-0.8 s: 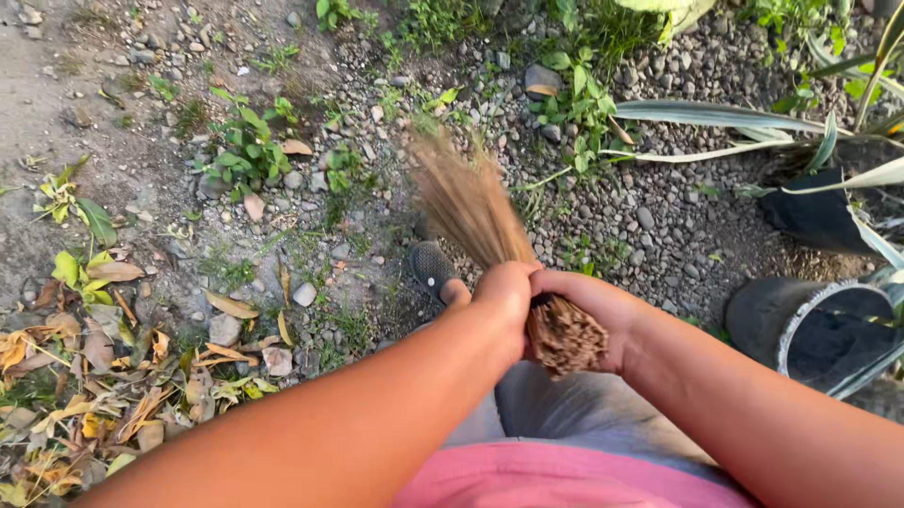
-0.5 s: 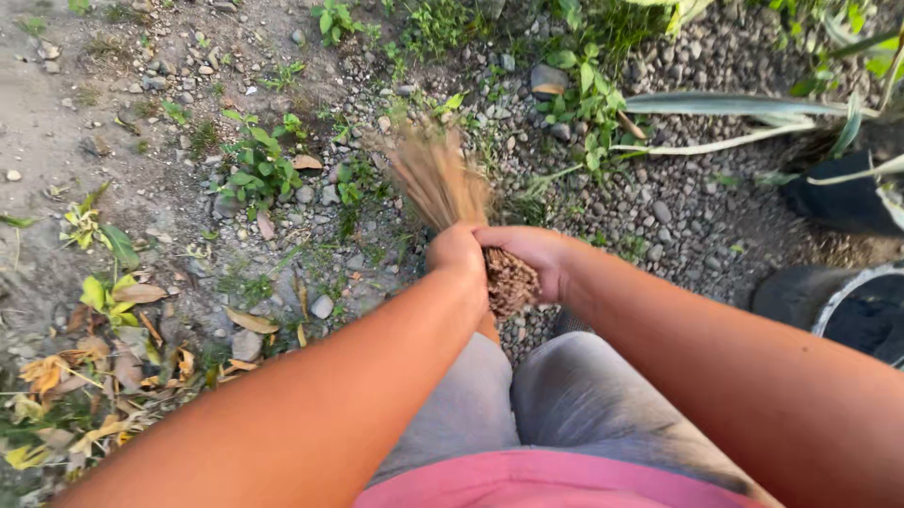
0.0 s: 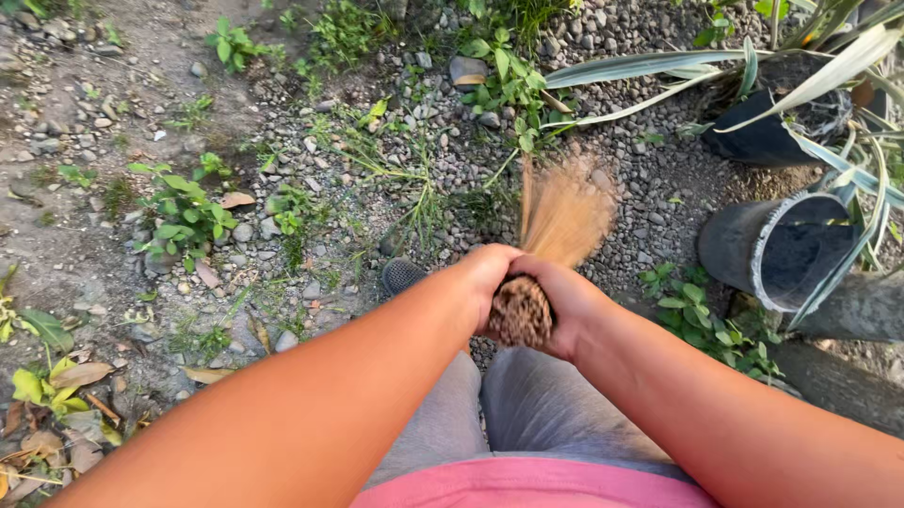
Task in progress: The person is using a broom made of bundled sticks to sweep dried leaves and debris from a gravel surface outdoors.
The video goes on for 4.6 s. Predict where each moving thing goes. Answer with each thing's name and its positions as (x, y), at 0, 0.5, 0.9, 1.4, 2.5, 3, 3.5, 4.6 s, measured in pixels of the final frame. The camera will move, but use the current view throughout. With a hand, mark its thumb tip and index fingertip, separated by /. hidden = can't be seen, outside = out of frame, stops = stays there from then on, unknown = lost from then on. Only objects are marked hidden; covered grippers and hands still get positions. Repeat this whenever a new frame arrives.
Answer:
brown bundled stick broom: (548, 243) (555, 264) (429, 225) (439, 153) outside outside outside (579, 218)
left hand: (537, 255)/(547, 274) (606, 297)/(593, 317) (469, 245)/(465, 260) (441, 158)/(458, 167) outside outside outside/(497, 14) (568, 185)/(575, 162)
right hand: (507, 263)/(484, 272) (610, 310)/(592, 328) (477, 250)/(463, 274) (427, 180)/(421, 201) outside outside outside (586, 187)/(601, 195)

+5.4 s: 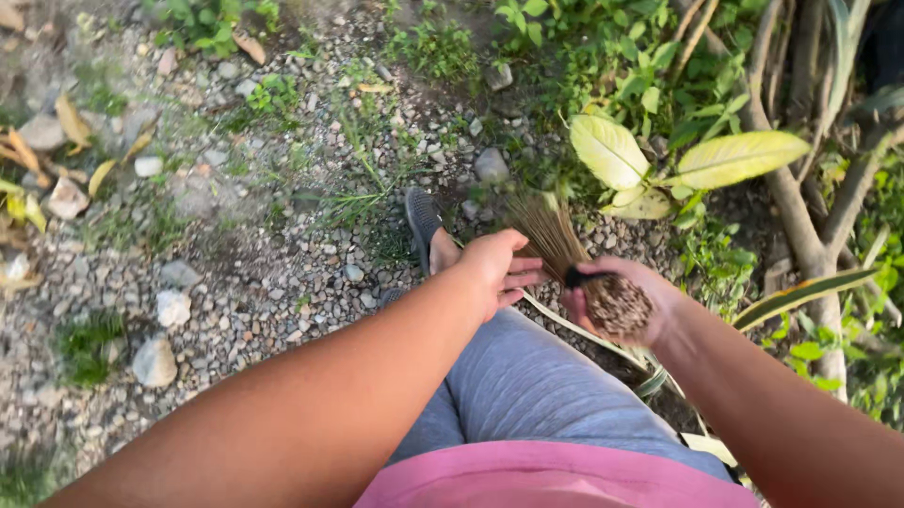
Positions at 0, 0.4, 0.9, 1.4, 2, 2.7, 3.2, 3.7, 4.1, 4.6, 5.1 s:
brown bundled stick broom: (565, 257) (636, 303) (521, 180) (483, 146) (372, 24) outside outside outside outside outside outside
left hand: (521, 242)/(527, 246) (533, 243)/(536, 251) (501, 205)/(514, 235) (514, 170)/(522, 193) (384, 45)/(414, 89) outside outside outside outside outside outside
right hand: (585, 274)/(578, 295) (663, 345)/(651, 360) (597, 246)/(560, 258) (537, 188)/(527, 203) (415, 50)/(416, 73) outside outside outside outside outside outside

